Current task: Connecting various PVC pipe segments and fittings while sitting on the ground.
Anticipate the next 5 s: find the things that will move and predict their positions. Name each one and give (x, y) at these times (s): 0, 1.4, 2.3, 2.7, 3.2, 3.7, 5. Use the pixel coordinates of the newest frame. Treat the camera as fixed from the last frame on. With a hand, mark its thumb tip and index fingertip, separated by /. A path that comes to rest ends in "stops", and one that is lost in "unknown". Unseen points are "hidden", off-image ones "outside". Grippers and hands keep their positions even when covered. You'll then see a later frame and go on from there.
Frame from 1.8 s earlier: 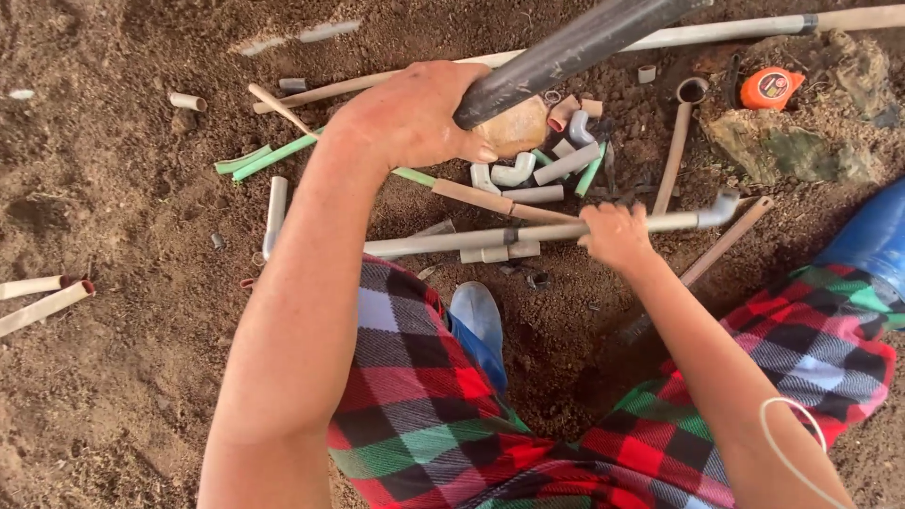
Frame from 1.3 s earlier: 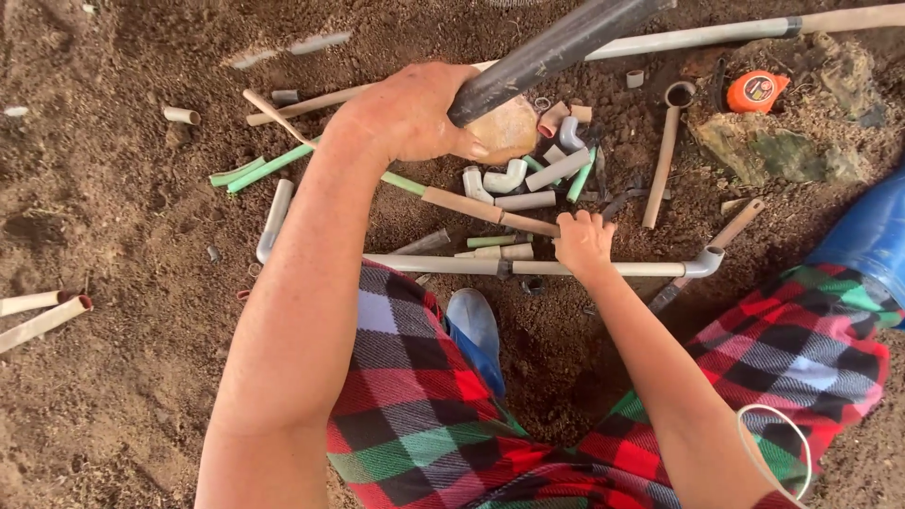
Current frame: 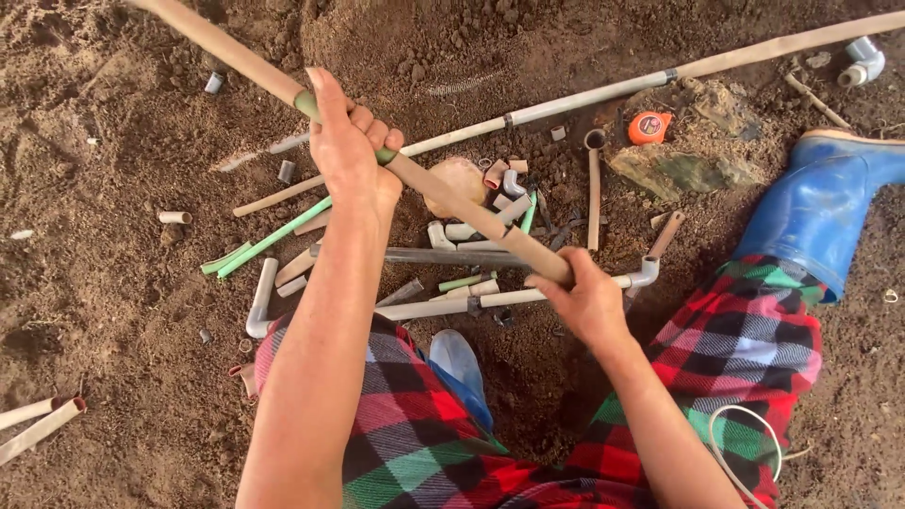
long dark gray pipe: (438, 257) (438, 257) (438, 257) (438, 257) (438, 257) (417, 238) (329, 202)
tan hose assembly with green pipe section: (332, 116) (378, 143) (428, 184) (423, 188) (499, 143) (507, 161) (507, 161)
short tan hose: (594, 199) (594, 199) (594, 199) (594, 199) (594, 199) (594, 199) (573, 190)
left hand: (312, 70)/(341, 106) (353, 92)/(378, 102) (352, 73)/(379, 85) (358, 80)/(369, 93) (454, 194)/(438, 160) (453, 182)/(438, 155) (449, 209)/(447, 188)
right hand: (531, 285)/(558, 259) (549, 284)/(561, 266) (510, 288)/(515, 266) (493, 291)/(491, 263) (566, 209)/(570, 189) (508, 260)/(513, 253) (549, 235)/(552, 228)

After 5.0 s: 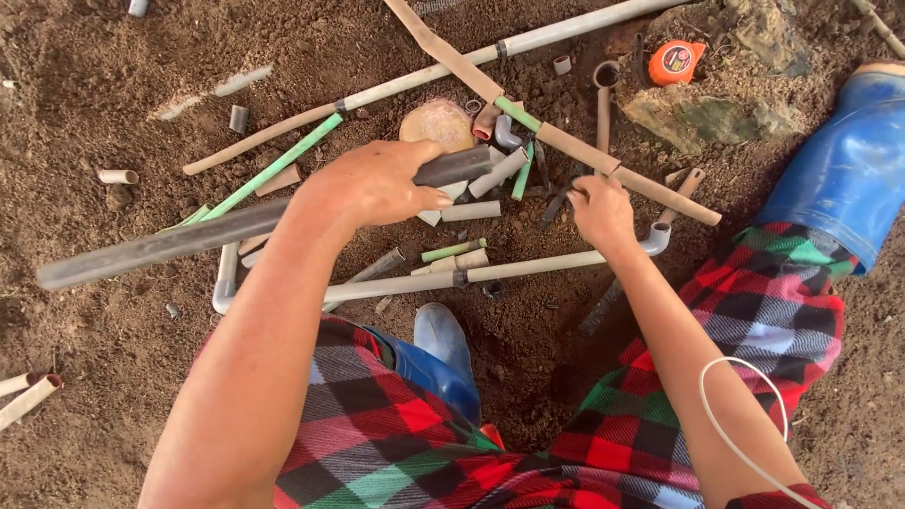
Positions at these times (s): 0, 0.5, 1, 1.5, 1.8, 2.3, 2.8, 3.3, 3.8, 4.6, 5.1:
long dark gray pipe: (269, 218) (281, 224) (295, 230) (310, 232) (313, 229) (303, 226) (299, 216) (251, 207) (288, 204) (289, 192) (285, 192)
short tan hose: (604, 136) (609, 168) (616, 220) (670, 220) (649, 222) (571, 227) (536, 232) (565, 225) stops
short light gray pipe: (498, 173) (498, 173) (498, 173) (498, 173) (498, 173) (498, 173) (498, 173) (498, 173) (494, 159) (425, 239) (433, 247)
short green pipe: (452, 250) (452, 250) (452, 250) (452, 250) (452, 250) (452, 250) (452, 250) (452, 250) (452, 250) (452, 250) (434, 234)
left hand: (438, 198)/(437, 162) (437, 203)/(439, 159) (441, 222)/(451, 175) (442, 255)/(457, 200) (449, 259)/(462, 210) (465, 267)/(478, 227) (464, 268)/(477, 232) (401, 205)/(415, 156) (415, 201)/(428, 157) (417, 196)/(425, 155) (410, 202)/(422, 155)
right hand: (569, 194)/(573, 184) (589, 201)/(595, 195) (612, 205)/(620, 204) (702, 205)/(670, 206) (676, 206)/(651, 214) (621, 207)/(583, 204) (565, 220)/(540, 223) (633, 177)/(675, 159) (528, 183)/(514, 169) (451, 244)/(445, 232) (461, 238)/(459, 236)

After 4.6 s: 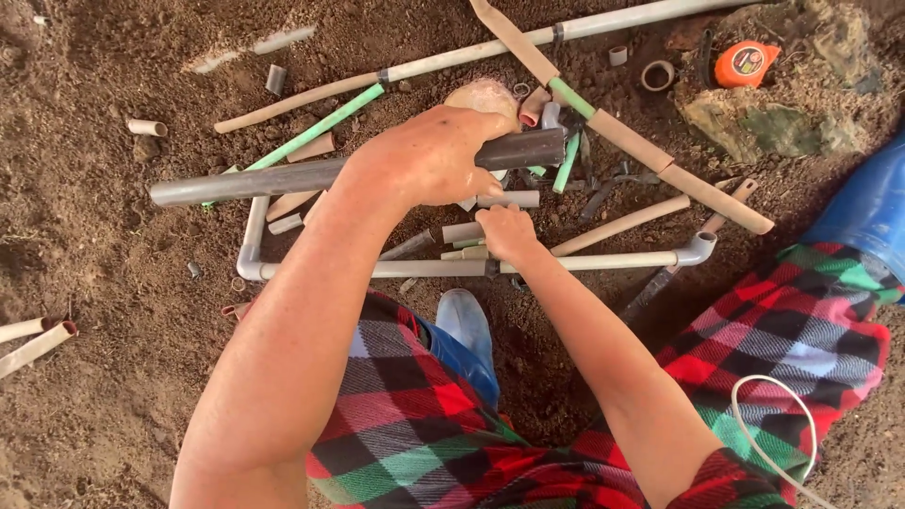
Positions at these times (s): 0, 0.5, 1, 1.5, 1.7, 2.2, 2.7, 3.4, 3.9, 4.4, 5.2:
long dark gray pipe: (339, 173) (329, 173) (357, 157) (435, 149) (366, 129) stops
light gray pipe with elbows at both ends: (474, 267) (474, 267) (469, 266) (471, 263) (460, 241) (454, 203) (420, 189) (366, 143) stops
short light gray pipe: (468, 232) (480, 242) (562, 258) (555, 269) (573, 272) (608, 268) (526, 200) (529, 251) (516, 175) (521, 189) (528, 190)
shorter dark gray pipe: (404, 247) (404, 247) (404, 247) (404, 247) (404, 247) (404, 247) (351, 284) (363, 224) (384, 199) (417, 181) (416, 156)
black rubber strip: hidden hidden hidden hidden hidden (324, 327) (319, 301) (329, 254) (319, 251) (355, 236) (378, 223)
short green pipe: (468, 243) (480, 228) (539, 212) stops
left hand: (494, 194)/(503, 149) (479, 198)/(493, 148) (471, 168)/(482, 122) (453, 178)/(448, 111) (400, 149)/(371, 22) (358, 339)/(355, 330) (319, 290)/(308, 299) (333, 229)/(314, 233) (355, 216)/(334, 213) (395, 229)/(386, 220) (433, 214)/(423, 218)
right hand: (490, 238)/(485, 225) (504, 233)/(502, 231) (573, 265)/(575, 247) (561, 272)/(568, 255) (570, 273)/(582, 255) (615, 271)/(631, 258) (542, 221)/(559, 200) (523, 278)/(538, 276) (523, 212)/(531, 204) (532, 212)/(532, 230) (535, 222)/(539, 228)

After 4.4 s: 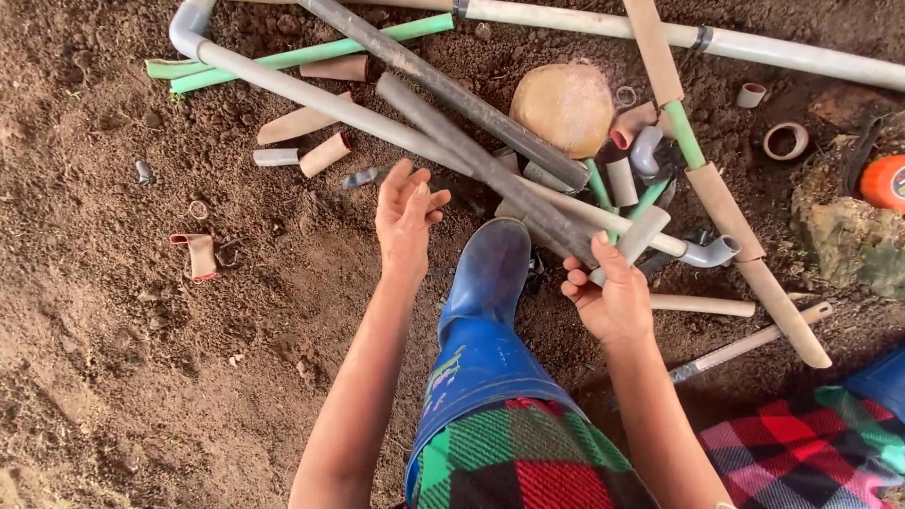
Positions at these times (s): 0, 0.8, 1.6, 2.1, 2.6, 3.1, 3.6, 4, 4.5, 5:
short light gray pipe: (633, 242) (648, 254) (638, 233) (673, 240) (584, 274) (672, 232) (714, 218) (746, 222) (716, 190) (697, 209)
shorter dark gray pipe: (488, 167) (517, 154) stops
black rubber strip: (361, 178) (403, 186) (549, 241) (580, 226) (563, 229) (576, 217) (599, 254) (564, 272) (540, 237) (611, 233)
left hand: (418, 185)/(407, 164) (481, 195)/(464, 195) (558, 270)/(565, 271) (567, 223)/(572, 244) (559, 214)/(568, 214) (559, 239)/(577, 237) (552, 279)/(557, 284) (480, 301)/(480, 311) (461, 283)/(449, 259) (599, 244)/(598, 233)
right hand: (604, 232)/(591, 247) (605, 250)/(603, 252) (579, 244)/(573, 222) (588, 255)/(607, 238) (556, 285)/(564, 263) (593, 251)/(605, 227) (632, 237)/(649, 223) (661, 233)/(683, 236) (634, 210)/(654, 207) (618, 235)/(633, 229)

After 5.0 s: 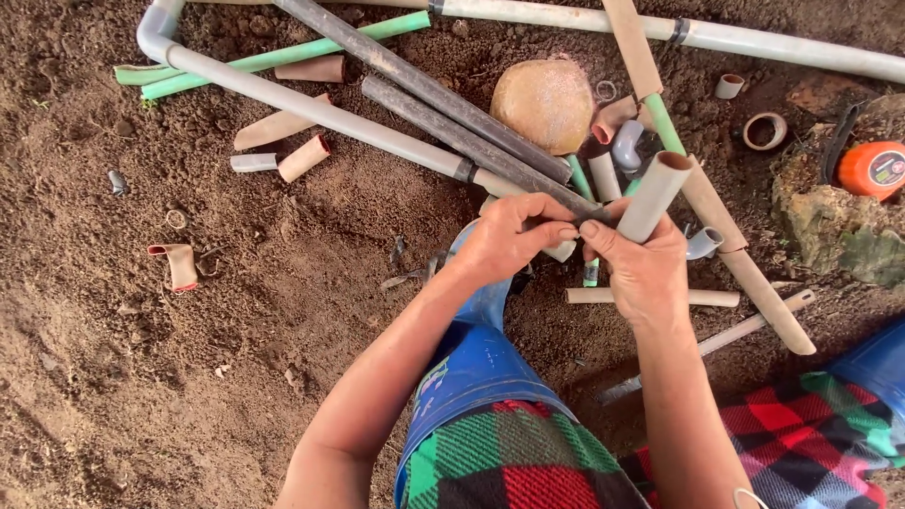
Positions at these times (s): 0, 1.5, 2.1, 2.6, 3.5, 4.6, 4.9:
short light gray pipe: (652, 198) (660, 239) (618, 256) stops
shorter dark gray pipe: (481, 148) (481, 148) (450, 130) (440, 123) (440, 123) (438, 122) (463, 141)
black rubber strip: (580, 222) (508, 218) stops
short green pipe: (591, 269) (591, 269) hidden hidden (632, 199) (582, 207) (624, 216)
left hand: (570, 233)/(570, 222) (513, 213)/(512, 215) stops
right hand: (589, 224)/(603, 217) (597, 267)/(603, 263) (564, 184)/(570, 157) (577, 231)/(592, 212) (638, 193)/(638, 190) (626, 211)/(624, 206) (679, 218)/(671, 212)

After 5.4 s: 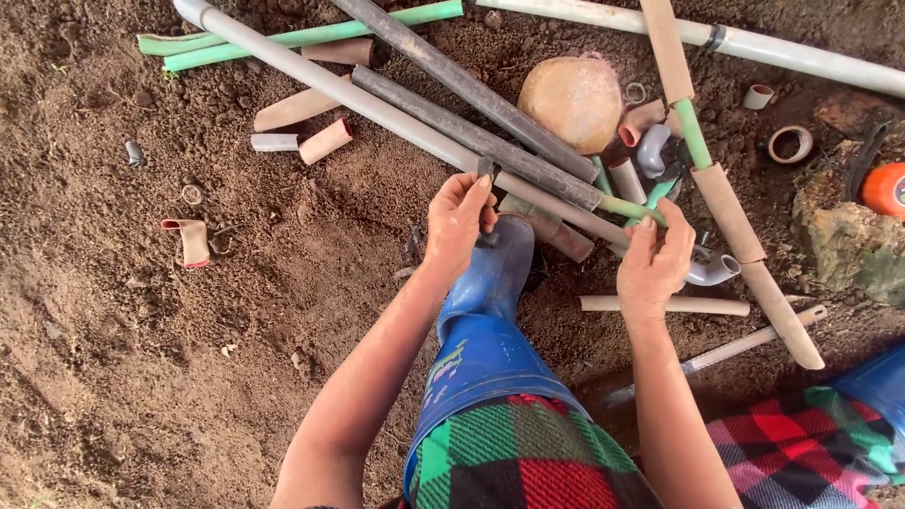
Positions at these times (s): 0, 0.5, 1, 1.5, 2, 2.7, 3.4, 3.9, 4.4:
tan hose assembly with green pipe section: (693, 134) (693, 134) (691, 126) (629, 231) (587, 249) (649, 277) (780, 200) (822, 202) (826, 214)
shorter dark gray pipe: (475, 137) (471, 129) (472, 116) stops
black rubber strip: (486, 191) (489, 208) (493, 200) (492, 207) (475, 235) (484, 225) (449, 253) (445, 249) (396, 202)
left hand: (484, 178)/(486, 185) (488, 191)/(488, 198) (492, 190)/(494, 192) (495, 193)/(497, 162) (495, 171)/(498, 172) (543, 197)/(538, 183) (546, 195)/(562, 208) (446, 172)/(451, 171) (573, 244)/(550, 191)
right hand: (654, 218)/(660, 199) (664, 216)/(653, 206) (707, 214)/(733, 185) (699, 283)/(706, 253) (625, 300)/(628, 263) (616, 281)/(620, 243) (745, 227)/(699, 236) (703, 202)/(680, 205) (703, 221)/(689, 222)

